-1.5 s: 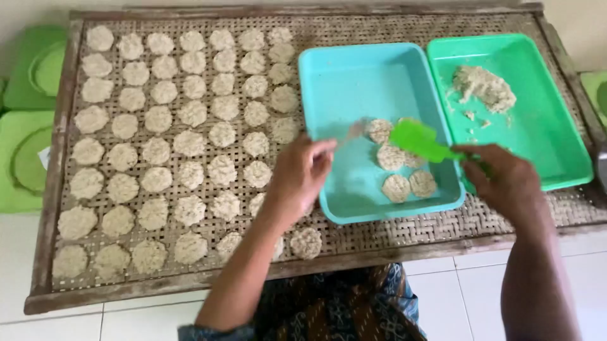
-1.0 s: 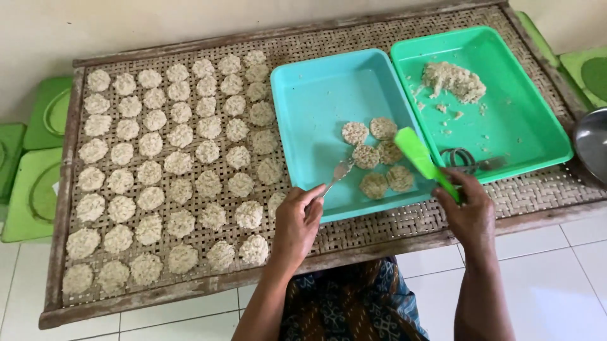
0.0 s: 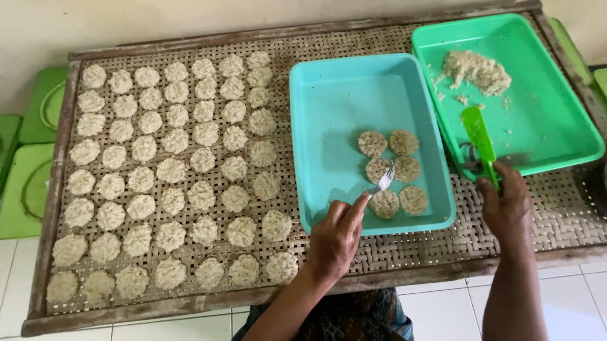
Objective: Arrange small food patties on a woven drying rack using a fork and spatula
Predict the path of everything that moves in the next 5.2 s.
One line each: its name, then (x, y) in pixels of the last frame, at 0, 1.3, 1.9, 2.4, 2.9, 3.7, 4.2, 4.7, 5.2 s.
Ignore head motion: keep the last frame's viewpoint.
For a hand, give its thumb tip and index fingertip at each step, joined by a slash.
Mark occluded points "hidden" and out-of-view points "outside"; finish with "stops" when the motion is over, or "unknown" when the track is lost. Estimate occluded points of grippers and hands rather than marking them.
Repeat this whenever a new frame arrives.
metal fork: (375, 189) (394, 205) (396, 216) (327, 201) (339, 215) (341, 186) stops
green plastic spatula: (484, 147) (473, 151) (466, 171) (475, 190) (439, 199) (411, 170) (394, 159) (402, 147) (393, 143)
light blue plastic tray: (370, 142) (373, 148) (365, 153) (355, 152) stops
green plastic tray with dough: (506, 95) (419, 98) stops
left hand: (360, 214)/(364, 194) (377, 224)/(383, 210) (376, 231)/(386, 217) (319, 223)/(320, 203) (329, 236)/(331, 222) (331, 204)/(334, 186) (332, 209)/(335, 188) stops
right hand: (484, 180)/(491, 166) (478, 180)/(475, 171) (465, 207)/(465, 193) (491, 233)/(493, 215) (471, 237)/(474, 213) (438, 189)/(433, 174) (424, 164)/(417, 156) (424, 148)/(428, 145) (427, 147)/(410, 145)

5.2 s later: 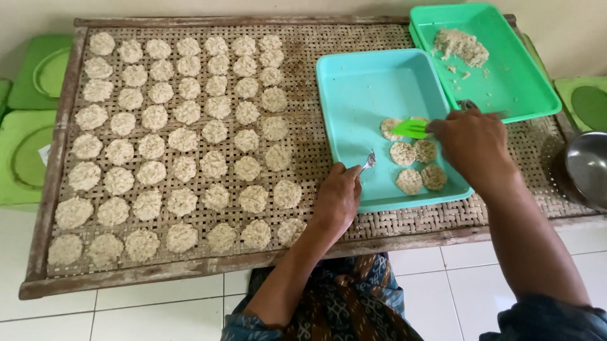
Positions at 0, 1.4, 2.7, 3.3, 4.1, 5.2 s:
green plastic spatula: (417, 129) (427, 127) (433, 130) (433, 118) (431, 131) (442, 139)
right hand: (451, 132)/(433, 131) (451, 133)/(447, 129) (470, 144)/(452, 136) (471, 133)/(453, 122) (468, 139)/(453, 135) (474, 147)/(466, 141)

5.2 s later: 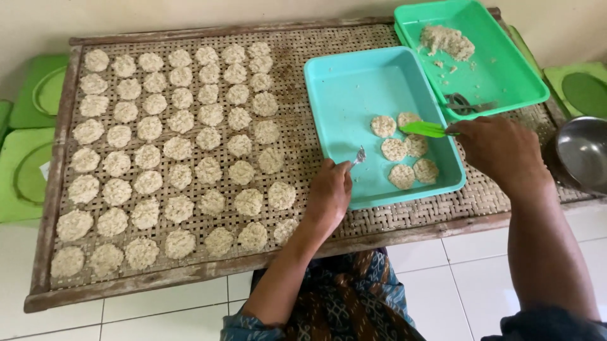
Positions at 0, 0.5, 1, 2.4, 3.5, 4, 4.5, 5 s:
metal fork: (355, 161) (357, 144) (362, 126) (376, 121) (288, 252) (300, 259) (299, 264) (287, 263)
green plastic spatula: (431, 130) (412, 139) (407, 142) (408, 138) (343, 242) (344, 242) (366, 245) (354, 250)
round beige patty: (383, 126) (383, 126) (383, 126) (389, 123) (306, 234) (308, 235) (310, 240) (310, 240)
left hand: (345, 183)/(349, 166) (350, 157)/(356, 147) (353, 135)/(360, 127) (368, 127)/(371, 129) (277, 271)/(281, 255) (290, 281)/(297, 260) (287, 288)/(295, 267) (275, 289)/(282, 265)
right hand: (463, 135)/(455, 131) (446, 140)/(429, 135) (435, 142)/(425, 139) (427, 147)/(421, 142) (380, 252)/(364, 241) (381, 247)/(366, 240) (407, 255)/(393, 237) (393, 265)/(383, 252)

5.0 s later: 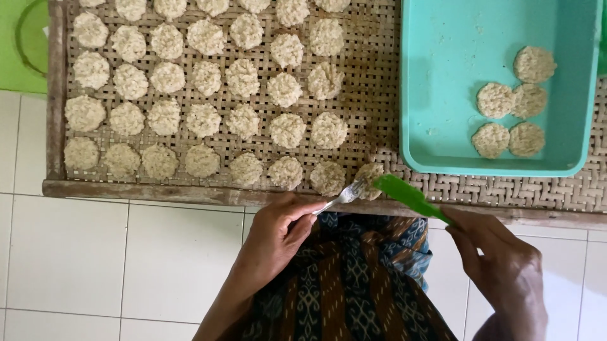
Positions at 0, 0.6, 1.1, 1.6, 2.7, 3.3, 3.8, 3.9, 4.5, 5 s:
metal fork: (335, 201) (336, 198) (328, 196) (326, 196) (320, 203) (321, 201) (320, 200) (320, 200) (320, 199) (328, 200)
green plastic spatula: (413, 198) (404, 188) (411, 186) (411, 190) (401, 203) (423, 189) (415, 187) (409, 186) (404, 197) (419, 195)
left hand: (316, 225)/(329, 202) (319, 219)/(330, 200) (313, 217)/(325, 195) (310, 216)/(320, 196) (303, 225)/(317, 201) (302, 223)/(314, 202) (302, 221)/(315, 198) (302, 221)/(315, 200) (302, 218)/(314, 199) (309, 221)/(323, 200)
right hand: (457, 228)/(452, 212) (455, 212)/(439, 201) (462, 212)/(445, 202) (463, 222)/(448, 205) (456, 227)/(432, 212) (472, 226)/(462, 208) (459, 219)/(451, 205) (454, 220)/(441, 202) (457, 231)/(440, 213) (472, 230)/(459, 210)

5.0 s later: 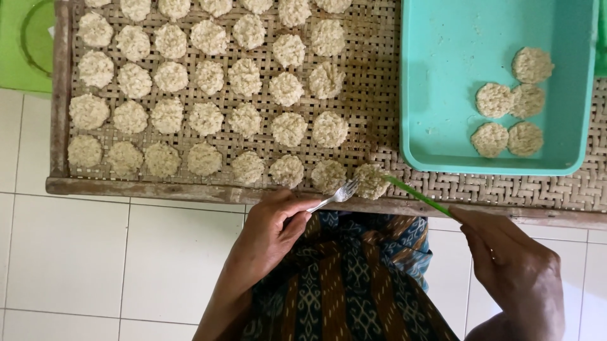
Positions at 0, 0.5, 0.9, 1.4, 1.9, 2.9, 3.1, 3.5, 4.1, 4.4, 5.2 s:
metal fork: (328, 200) (348, 183) (403, 149) (460, 97) (484, 100) (492, 110) (505, 95) (512, 59) (541, 38) (548, 32) (534, 30)
green plastic spatula: (419, 196) (493, 194) outside (605, 75) (592, 70) (583, 49) (596, 46) (602, 31) outside outside outside
left hand: (310, 221)/(324, 200) (328, 201)/(340, 181) (380, 170)/(391, 149) (436, 118)/(451, 96) (461, 121)/(473, 106) (470, 138)/(486, 119) (475, 119)/(492, 97) (478, 90)/(496, 63) (520, 50)/(526, 52) (530, 38)/(534, 34) (518, 43)/(521, 40)
right hand: (472, 230)/(459, 211) (522, 240)/(534, 205) outside outside outside outside outside outside outside outside outside

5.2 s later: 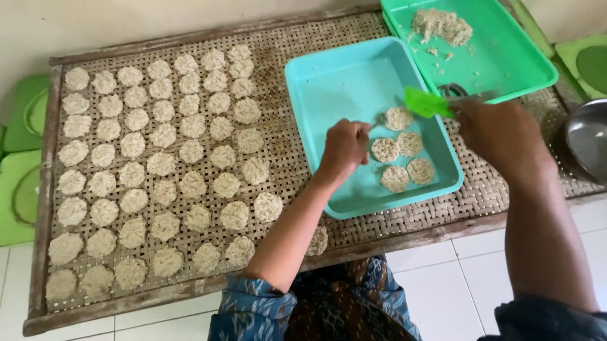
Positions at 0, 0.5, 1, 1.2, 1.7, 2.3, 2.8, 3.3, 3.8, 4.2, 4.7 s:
metal fork: (374, 125) (375, 125) (367, 122) (367, 122) (366, 125) (370, 123) (378, 110) (379, 107) (366, 111) (370, 115) (253, 199)
green plastic spatula: (432, 104) (426, 105) (421, 119) (406, 109) (416, 128) (425, 131) (424, 131) (424, 122) (423, 133) (418, 120) (344, 171)
round beige patty: (397, 118) (397, 118) (397, 118) (397, 118) (397, 118) (397, 118) (397, 118) (399, 110) (395, 118) (393, 111) (294, 174)
left hand: (368, 135)/(372, 132) (371, 136)/(372, 135) (362, 132)/(363, 123) (361, 132)/(363, 125) (361, 133)/(364, 128) (366, 131)/(369, 129) (371, 115)/(376, 118) (373, 114)/(376, 112) (361, 117)/(364, 129) (364, 123)/(367, 120) (245, 220)/(247, 202)
right hand: (464, 111)/(454, 106) (458, 117)/(450, 114) (455, 123)/(447, 117) (444, 111)/(429, 105) (439, 127)/(432, 122) (461, 129)/(452, 128) (455, 140)/(446, 132) (454, 130)/(450, 125) (451, 143)/(450, 137) (453, 130)/(445, 123) (390, 183)/(376, 174)

